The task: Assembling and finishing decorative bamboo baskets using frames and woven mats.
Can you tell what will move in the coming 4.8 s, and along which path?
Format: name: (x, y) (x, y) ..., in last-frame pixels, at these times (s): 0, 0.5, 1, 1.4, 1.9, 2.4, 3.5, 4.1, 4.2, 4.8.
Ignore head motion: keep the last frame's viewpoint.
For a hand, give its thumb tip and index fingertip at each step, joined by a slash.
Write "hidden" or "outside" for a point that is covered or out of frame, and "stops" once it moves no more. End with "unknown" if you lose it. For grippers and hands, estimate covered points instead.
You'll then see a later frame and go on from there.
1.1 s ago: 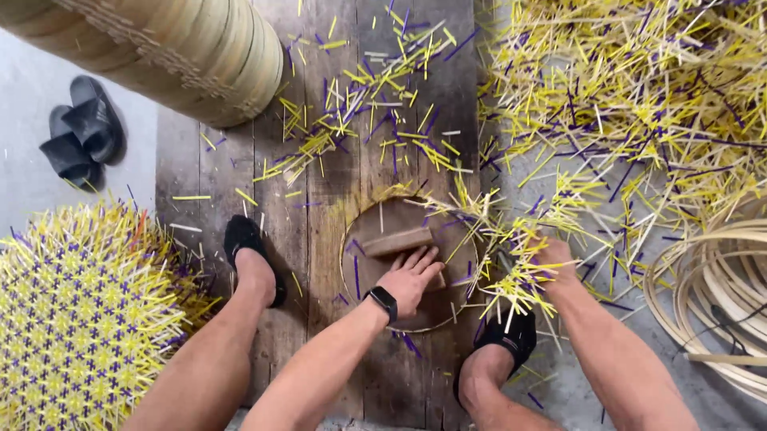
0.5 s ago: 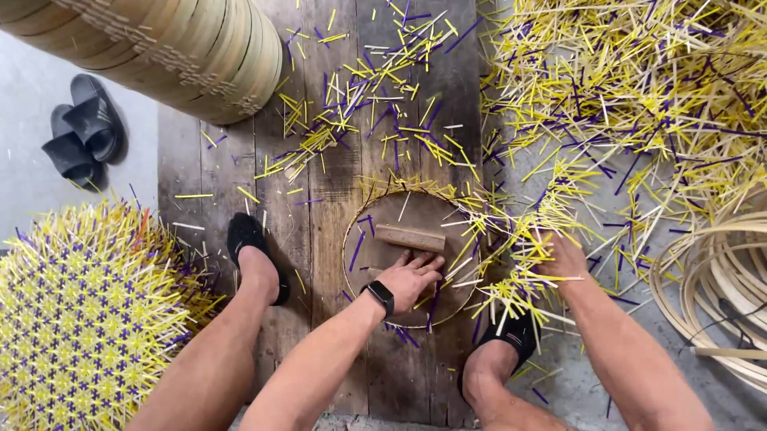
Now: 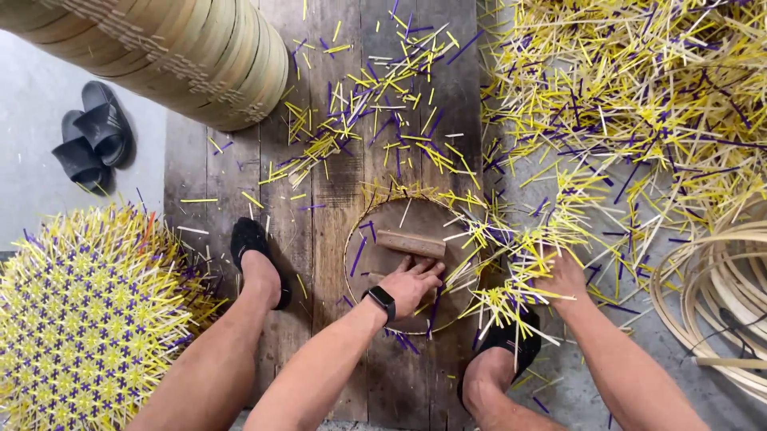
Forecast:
round wooden mold with two handles: (411, 263) (416, 262) (412, 260) (414, 264) (413, 267) (412, 268) (413, 278) (415, 282) stops
yellow and purple woven basket: (411, 266) (416, 263) (412, 261) (414, 265) (413, 268) (412, 269) (413, 279) (415, 284) stops
large dark scissors: hidden hidden hidden hidden hidden (497, 239) (580, 266) stops
bunch of woven mat trimmings: (530, 255) (528, 256) (520, 249) (522, 245) (512, 233) (493, 217) hidden hidden hidden hidden
left hand: (417, 299)/(437, 282) (414, 304)/(423, 281) (451, 267)/(393, 233) (453, 277)/(399, 233) (449, 290)/(407, 232) (441, 302)/(417, 235) (441, 211)/(438, 205) (447, 216)/(442, 212) (419, 202)/(415, 199) (365, 245)/(356, 242)
right hand: (531, 264)/(531, 249) (532, 266)/(528, 252) (536, 232)/(527, 230) (529, 238)/(521, 235) (533, 207)/(515, 209) (505, 218)/(506, 211) (521, 276)/(531, 263) (484, 278)/(495, 275) (487, 285)/(502, 284) (477, 306)/(491, 314)

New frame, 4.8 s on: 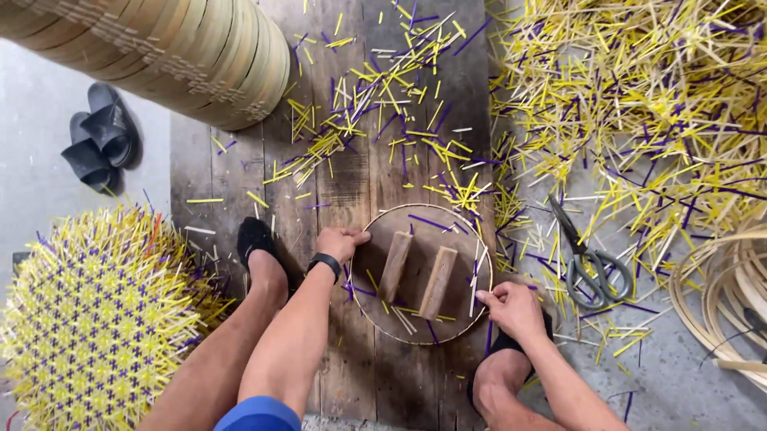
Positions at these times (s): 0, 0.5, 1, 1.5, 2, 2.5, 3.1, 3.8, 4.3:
round wooden mold with two handles: (421, 274) (422, 265) (424, 251) (420, 249) (465, 238) (479, 226) (468, 268) hidden hidden
yellow and purple woven basket: (421, 274) (422, 266) (424, 252) (420, 250) (457, 219) (474, 210) (363, 187) (422, 237) (435, 211)
left hand: (368, 236)/(358, 234) (364, 300)/(372, 303) (389, 307)/(395, 304) (405, 305)/(400, 297) (415, 276)/(400, 229) (427, 224)/(430, 198) (268, 160)/(286, 161) (371, 175)/(367, 175) (453, 296)/(463, 270)
right hand: (480, 295)/(493, 303) (482, 292)/(480, 290) (477, 289)/(469, 291) (477, 283)/(494, 279) (473, 238)/(461, 225) (479, 244)/(468, 227) (504, 296)/(489, 286) (492, 291)/(487, 283) (495, 295)/(494, 289)

